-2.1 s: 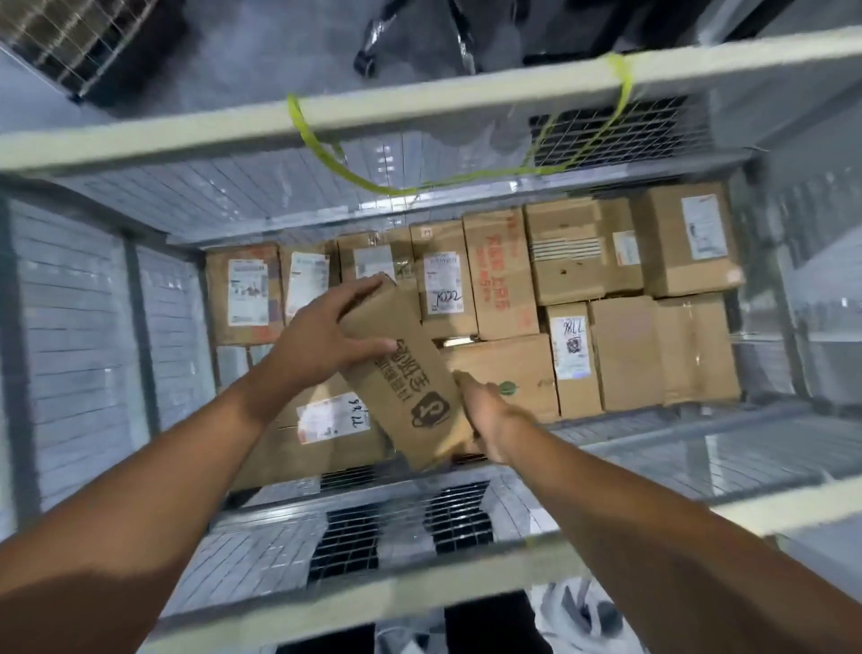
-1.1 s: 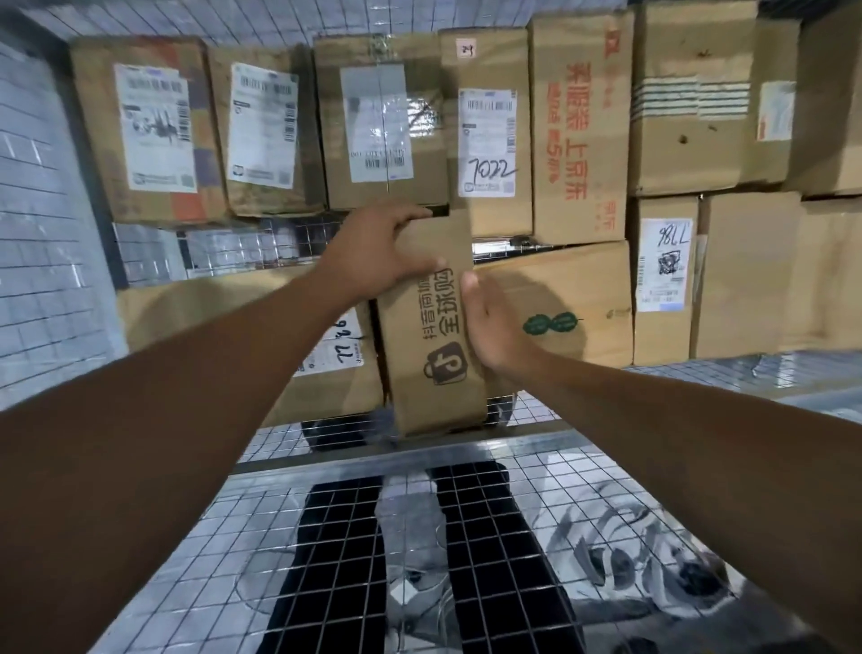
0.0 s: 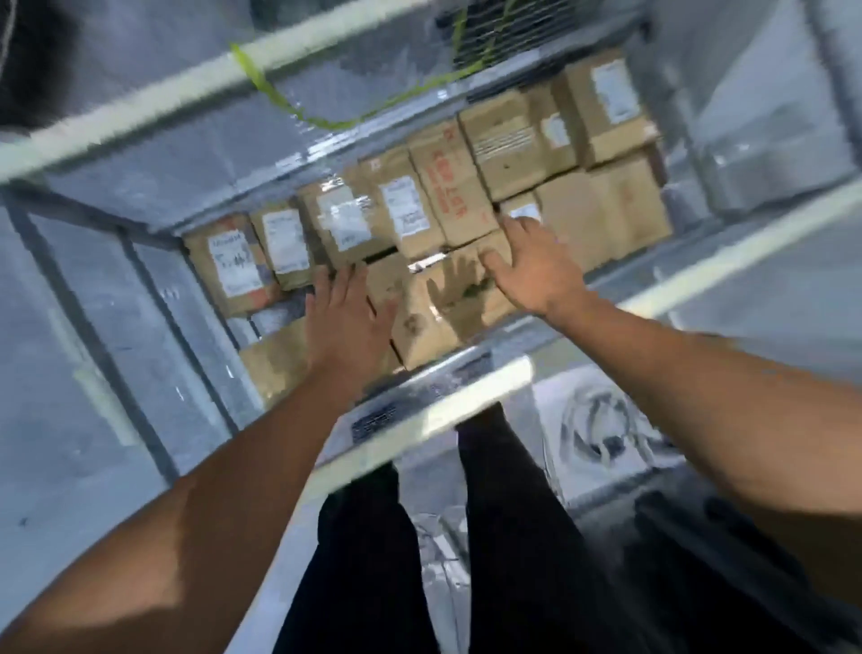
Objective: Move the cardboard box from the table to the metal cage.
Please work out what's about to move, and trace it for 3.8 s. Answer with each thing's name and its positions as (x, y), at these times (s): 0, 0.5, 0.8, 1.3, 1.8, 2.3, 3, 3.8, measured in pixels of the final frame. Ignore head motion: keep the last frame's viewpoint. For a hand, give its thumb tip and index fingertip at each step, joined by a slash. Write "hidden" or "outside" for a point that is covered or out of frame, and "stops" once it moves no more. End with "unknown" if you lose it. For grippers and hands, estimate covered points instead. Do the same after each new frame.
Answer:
small cardboard box with clear tape: hidden outside outside outside outside (817, 477) (254, 271) (204, 268)
left hand: (388, 293)/(356, 263) outside outside outside outside outside/(860, 501) (242, 281)/(209, 274) (225, 299)/(205, 301)
right hand: (483, 250)/(501, 218) outside outside outside outside outside (265, 269)/(285, 246) (256, 251)/(267, 239)

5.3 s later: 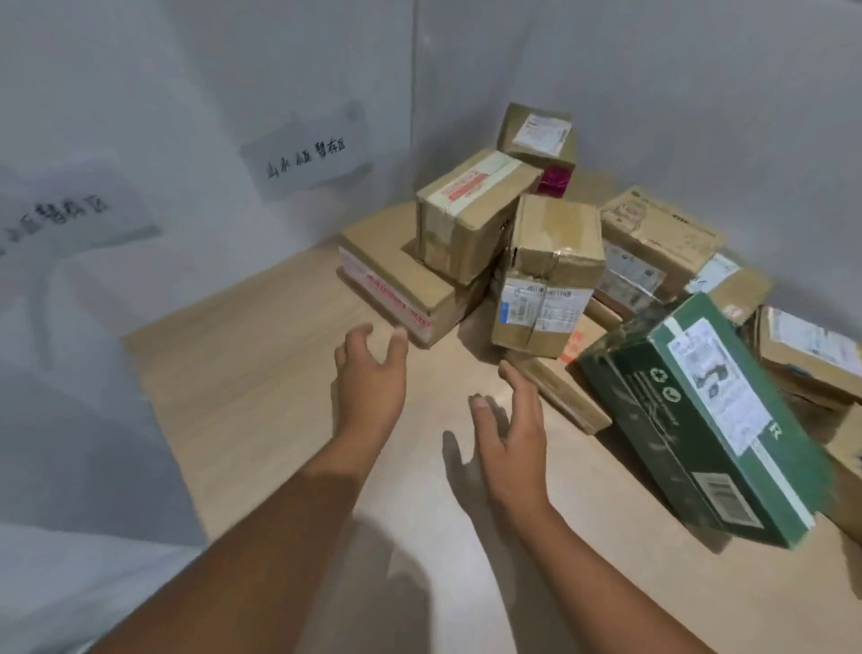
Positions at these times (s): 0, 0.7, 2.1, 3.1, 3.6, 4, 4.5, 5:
small cardboard box with a hole: (469, 212) (383, 281) outside outside stops
cardboard box with blue-white side label: (548, 276) (548, 276) (548, 276) (548, 276) (548, 276) (548, 276) (515, 278) (546, 328)
left hand: (398, 324)/(370, 320) (322, 306)/(301, 292) unknown
right hand: (479, 396)/(498, 359) (467, 380)/(464, 339) unknown

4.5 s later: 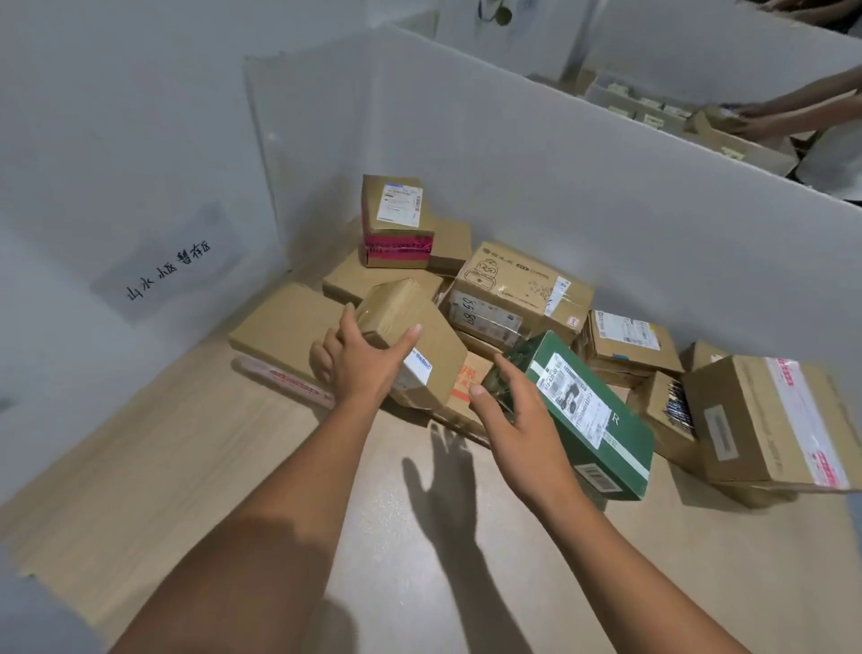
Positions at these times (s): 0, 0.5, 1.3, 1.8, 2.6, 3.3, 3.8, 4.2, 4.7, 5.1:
cardboard box with blue-white side label: (408, 344) (451, 407) hidden hidden outside outside stops
green box with white label: (579, 415) (579, 415) (579, 415) (579, 415) (579, 415) (579, 415) (579, 415) (579, 415) (579, 415) (561, 409)
left hand: (415, 326)/(349, 306) (431, 386)/(366, 361) unknown
right hand: (474, 381)/(494, 345) (517, 407)/(509, 358) unknown

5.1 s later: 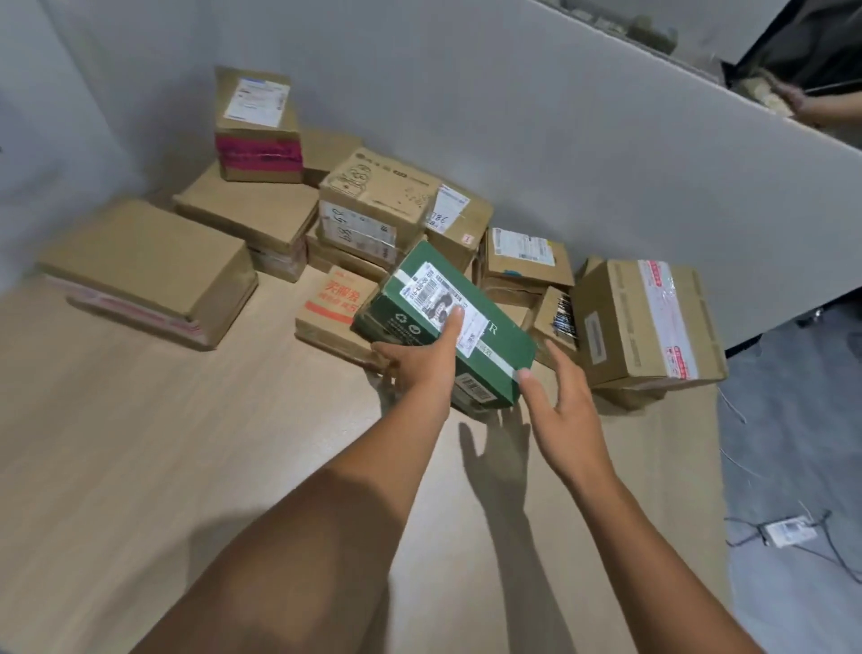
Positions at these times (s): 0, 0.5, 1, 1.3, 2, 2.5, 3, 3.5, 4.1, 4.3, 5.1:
green box with white label: (447, 326) (452, 382) (334, 570) outside hidden outside outside outside stops
left hand: (455, 310)/(376, 343) (475, 360)/(437, 359) (301, 597)/(289, 547) outside unknown
right hand: (524, 368)/(544, 337) (559, 341)/(550, 301) (403, 612)/(376, 504) outside unknown

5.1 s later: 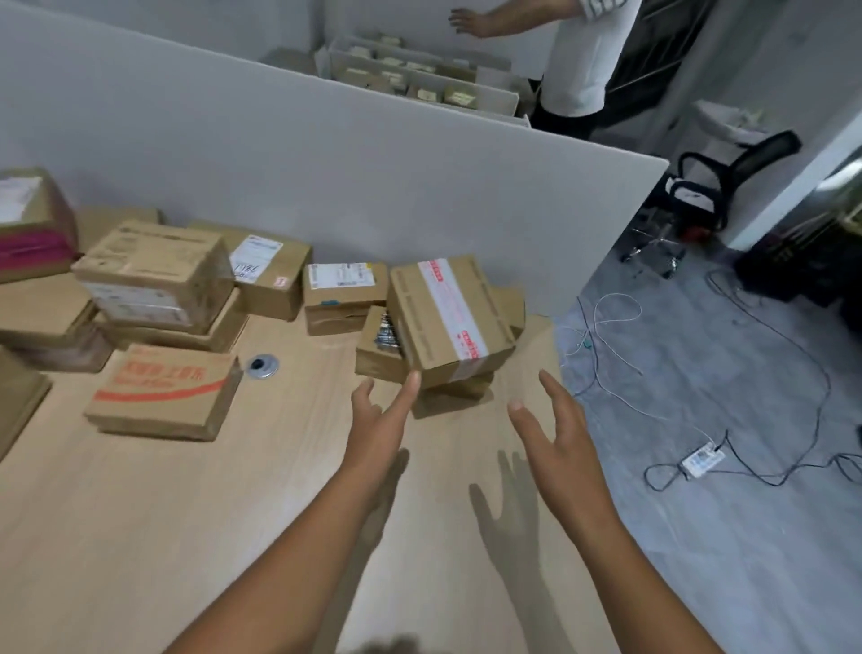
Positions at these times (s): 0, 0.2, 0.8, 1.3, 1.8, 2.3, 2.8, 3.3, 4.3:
cardboard box with white and red tape: (448, 320) (455, 313) (333, 477) hidden hidden hidden hidden hidden hidden
left hand: (417, 369)/(377, 373) (445, 324)/(392, 337) (308, 526)/(317, 501) unknown
right hand: (515, 401)/(539, 366) (537, 376)/(559, 350) (385, 483)/(393, 422) unknown

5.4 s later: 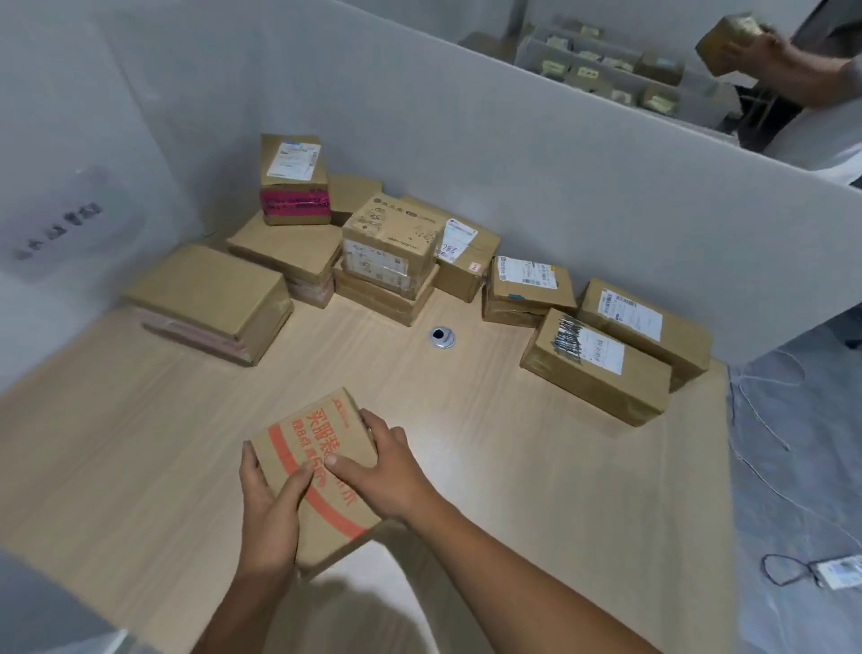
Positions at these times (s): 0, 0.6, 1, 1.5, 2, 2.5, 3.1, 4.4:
flat cardboard box with red stripe: (318, 475) outside hidden outside outside outside hidden hidden
left hand: (304, 466)/(265, 440) outside unknown
right hand: (324, 457)/(356, 408) outside unknown

